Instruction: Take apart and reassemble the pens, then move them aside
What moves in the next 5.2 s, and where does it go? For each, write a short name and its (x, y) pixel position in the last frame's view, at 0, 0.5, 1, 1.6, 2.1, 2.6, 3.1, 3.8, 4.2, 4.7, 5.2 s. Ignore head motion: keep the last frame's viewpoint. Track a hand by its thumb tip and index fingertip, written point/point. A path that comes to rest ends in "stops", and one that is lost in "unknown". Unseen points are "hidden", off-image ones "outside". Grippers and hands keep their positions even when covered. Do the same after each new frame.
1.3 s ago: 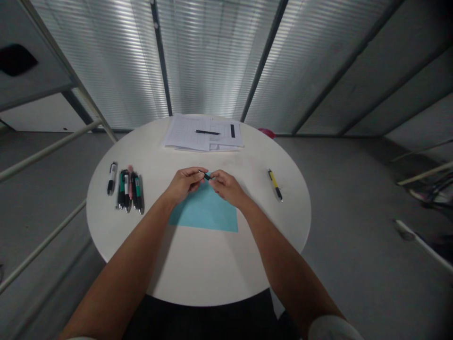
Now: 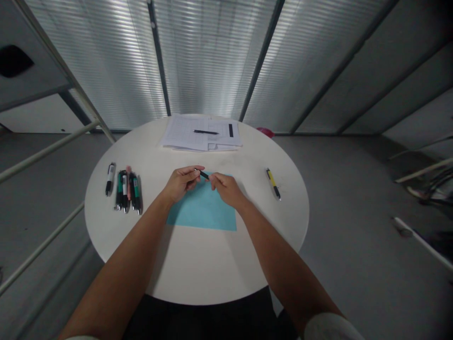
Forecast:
blue pen with black grip: (207, 178) (209, 178) (211, 177) (207, 178) (212, 168) (224, 169) (233, 166) (234, 169) (235, 168) (231, 176) (225, 181)
left hand: (200, 173)/(204, 169) (201, 172)/(203, 168) (200, 169)/(196, 172) (197, 168)/(193, 172) (196, 167)/(194, 168) (200, 180)/(203, 175) (188, 181)/(194, 179) stops
right hand: (210, 177)/(211, 186) (207, 179)/(211, 179) (209, 177)/(211, 179) (209, 180)/(208, 183) (229, 162)/(220, 165) (247, 156)/(228, 165) (258, 157)/(241, 165) (254, 156)/(242, 170) (247, 154)/(229, 166) (218, 174)/(217, 178) (213, 183)/(212, 189)

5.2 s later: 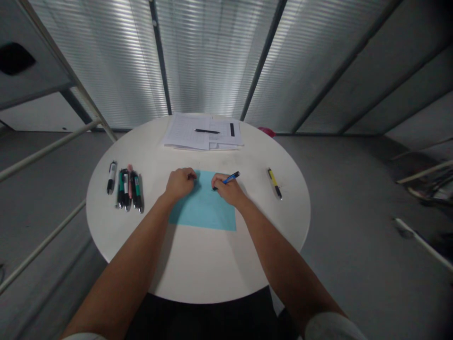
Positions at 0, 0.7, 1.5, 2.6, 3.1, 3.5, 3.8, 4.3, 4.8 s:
blue pen with black grip: (226, 180) (230, 178) (226, 173) (228, 174) (257, 173) (266, 178) (265, 176) (265, 171) (273, 170)
right hand: (215, 182)/(214, 188) (220, 179)/(219, 186) (220, 175)/(221, 157) (221, 173)/(217, 168) (252, 169)/(255, 162) (259, 172)/(258, 171) (261, 175)/(262, 168) (267, 177)/(265, 167) (273, 177)/(271, 169)

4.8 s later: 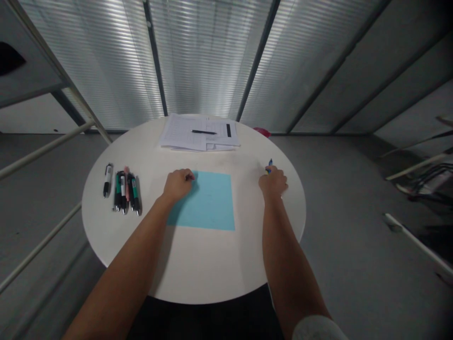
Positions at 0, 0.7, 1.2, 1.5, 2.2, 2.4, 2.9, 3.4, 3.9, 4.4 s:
left hand: (189, 180)/(194, 180) (189, 180)/(194, 180) (187, 179)/(194, 178) (187, 177)/(193, 176) (164, 174)/(153, 171) (165, 173)/(155, 172) (163, 170)/(159, 170) (161, 175)/(159, 171) (165, 169)/(170, 164) (201, 175)/(206, 173)
right hand: (269, 176)/(268, 168) (266, 177)/(261, 170) (263, 170)/(263, 166) (240, 169)/(236, 164) (230, 174)/(224, 172) (231, 174)/(224, 172) (230, 174)/(224, 173) (230, 174)/(224, 172) (230, 175)/(224, 173) (222, 173)/(218, 170)

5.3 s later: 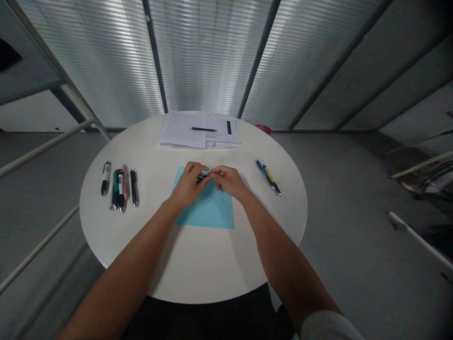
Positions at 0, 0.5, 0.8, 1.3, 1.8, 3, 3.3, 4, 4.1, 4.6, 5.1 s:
green pen with black grip: (204, 176) (208, 165) stops
left hand: (209, 178)/(210, 171) (192, 163)/(191, 167) (192, 162)/(190, 166) (190, 162)/(187, 165) (191, 165)/(189, 164) stops
right hand: (210, 174)/(210, 176) (227, 160)/(226, 163) stops

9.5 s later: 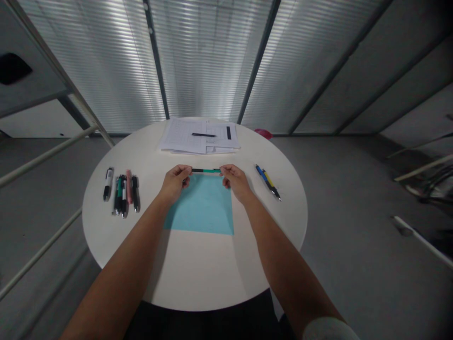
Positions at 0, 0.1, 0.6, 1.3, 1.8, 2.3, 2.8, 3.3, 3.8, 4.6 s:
green pen with black grip: (208, 171) (208, 171) (210, 169) (213, 169) (213, 168) (226, 166) (222, 175) (226, 172) (227, 172) (229, 180)
left hand: (192, 170)/(191, 171) (192, 170)/(191, 171) (191, 169)/(190, 172) (195, 173)/(196, 173) (191, 169)/(189, 171) (183, 166)/(182, 166) (188, 167)/(187, 169) stops
right hand: (222, 169)/(221, 170) (221, 170)/(221, 168) (227, 166)/(225, 167) (228, 165)/(227, 164) (228, 164)/(226, 165) (242, 158)/(239, 162) (232, 161)/(231, 167) (240, 159)/(236, 162) (240, 159)/(235, 161) (240, 159)/(235, 167)

